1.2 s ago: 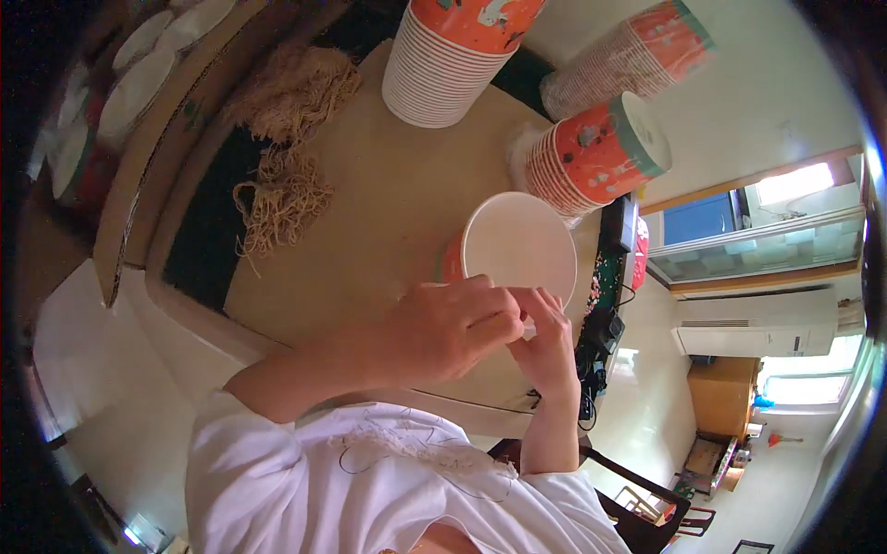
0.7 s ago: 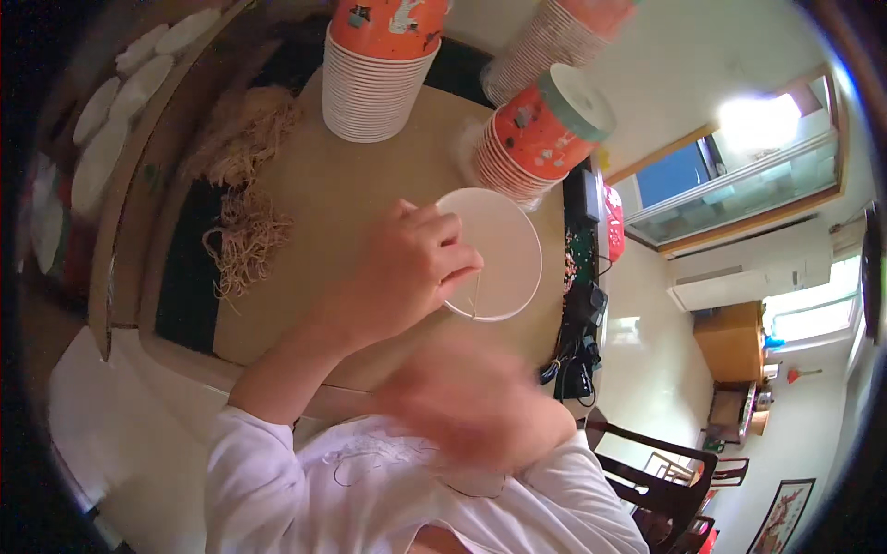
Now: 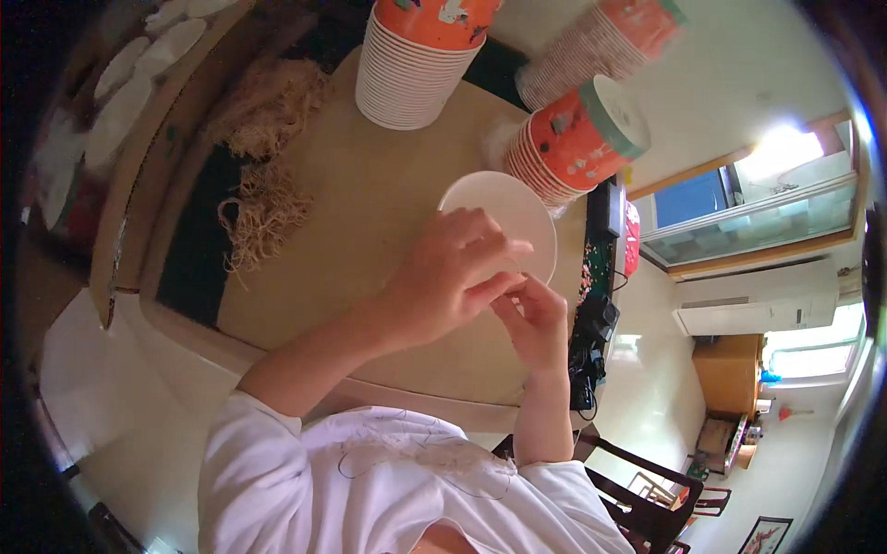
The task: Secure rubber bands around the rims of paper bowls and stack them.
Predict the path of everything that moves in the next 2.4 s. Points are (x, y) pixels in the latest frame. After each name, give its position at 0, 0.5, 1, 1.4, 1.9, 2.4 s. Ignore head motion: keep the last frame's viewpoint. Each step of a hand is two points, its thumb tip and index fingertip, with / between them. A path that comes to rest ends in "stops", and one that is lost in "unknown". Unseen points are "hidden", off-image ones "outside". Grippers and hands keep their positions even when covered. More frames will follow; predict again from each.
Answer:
orange paper bowl with white interior: (500, 229) (497, 247) (491, 280) (475, 290) (461, 273) (462, 242)
thin tan rubber band: (497, 302) (494, 305) (556, 357) (575, 311) (481, 301) (466, 338)
left hand: (501, 275)/(510, 262) (456, 319)/(467, 299) (473, 350)/(475, 344) (407, 305)/(419, 305) (484, 362)/(494, 349) (469, 302)/(488, 280)
right hand: (487, 300)/(488, 290) (511, 318)/(515, 314) (679, 358)/(665, 357) (661, 300)/(656, 276) (571, 297)/(569, 277) (523, 389)/(518, 377)

